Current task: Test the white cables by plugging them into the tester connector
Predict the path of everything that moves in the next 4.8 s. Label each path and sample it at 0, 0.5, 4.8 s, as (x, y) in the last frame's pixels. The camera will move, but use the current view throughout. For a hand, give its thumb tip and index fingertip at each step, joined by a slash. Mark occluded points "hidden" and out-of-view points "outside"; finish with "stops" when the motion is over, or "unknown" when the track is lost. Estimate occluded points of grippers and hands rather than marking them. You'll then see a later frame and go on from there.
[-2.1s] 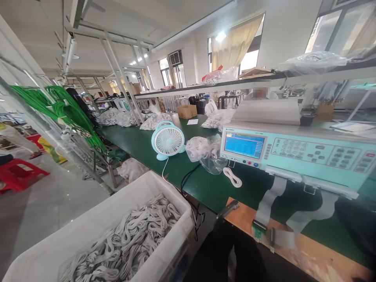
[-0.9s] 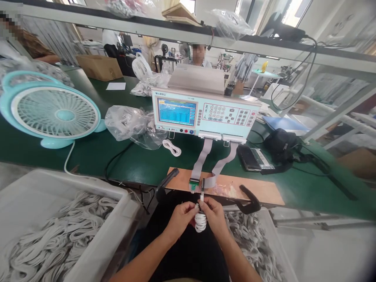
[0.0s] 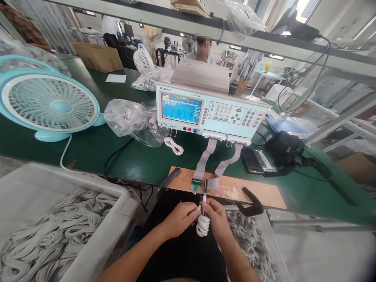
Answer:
coiled white cable: (203, 225) (197, 211) hidden
left hand: (200, 209)/(196, 222) (195, 198)/(200, 205) (124, 202)/(130, 204)

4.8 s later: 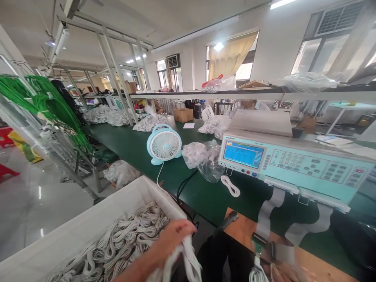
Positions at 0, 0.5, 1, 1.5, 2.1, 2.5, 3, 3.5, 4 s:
coiled white cable: hidden (264, 281) outside hidden hidden hidden hidden hidden hidden
coiled white cable: (191, 262) outside outside outside outside outside outside outside outside
coiled white cable: (168, 268) outside outside outside outside outside outside outside outside
left hand: (195, 228)/(196, 233) (260, 257)/(259, 278) outside outside outside outside outside (267, 270)/(264, 281) (267, 266)/(264, 280)

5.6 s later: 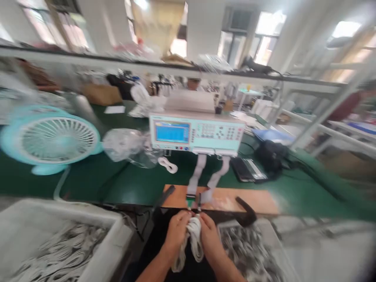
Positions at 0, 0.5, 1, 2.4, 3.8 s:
coiled white cable: (196, 237) (274, 270) hidden hidden hidden
coiled white cable: (180, 256) (201, 268) (194, 260) (199, 230) hidden
left hand: (193, 213)/(192, 221) (206, 225)/(203, 231) (198, 227)/(199, 233) (192, 216)/(192, 226) (65, 264)/(76, 244)
right hand: (195, 217)/(195, 225) (261, 258)/(262, 263) (197, 253)/(196, 259) (199, 211)/(198, 217) unknown

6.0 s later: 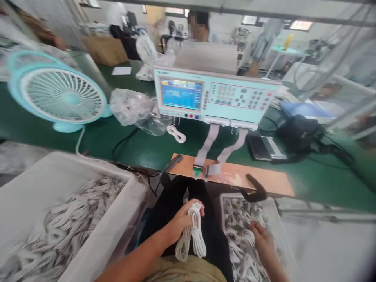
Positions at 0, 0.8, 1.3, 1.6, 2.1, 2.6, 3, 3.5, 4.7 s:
coiled white cable: (197, 232) (196, 235) (195, 237) (205, 207) (205, 199) stops
coiled white cable: (183, 244) (186, 260) (178, 237) (174, 225) (179, 220) (176, 215) (176, 213) (184, 212) (187, 209)
left hand: (196, 224)/(203, 209) (193, 242)/(208, 214) (193, 245)/(206, 215) (196, 205)/(200, 201) (197, 200)/(201, 191) (198, 188)/(199, 193) (198, 187)/(197, 196) (197, 182)/(196, 192) (198, 182)/(196, 193)

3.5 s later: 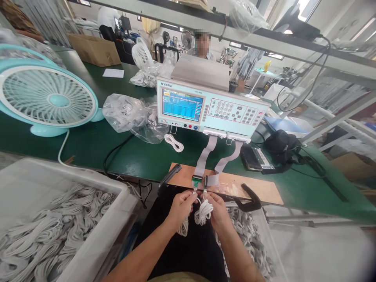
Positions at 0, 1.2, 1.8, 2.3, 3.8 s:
coiled white cable: (183, 226) (187, 222) (188, 221) (187, 222) (207, 235)
left hand: (196, 193)/(195, 203) (197, 193)/(195, 205) (196, 193)/(194, 205) (196, 192)/(194, 203) (198, 204)/(197, 219)
right hand: (205, 193)/(203, 197) (206, 194)/(202, 197) (205, 194)/(203, 197) (206, 193)/(202, 196) (228, 238)/(218, 235)

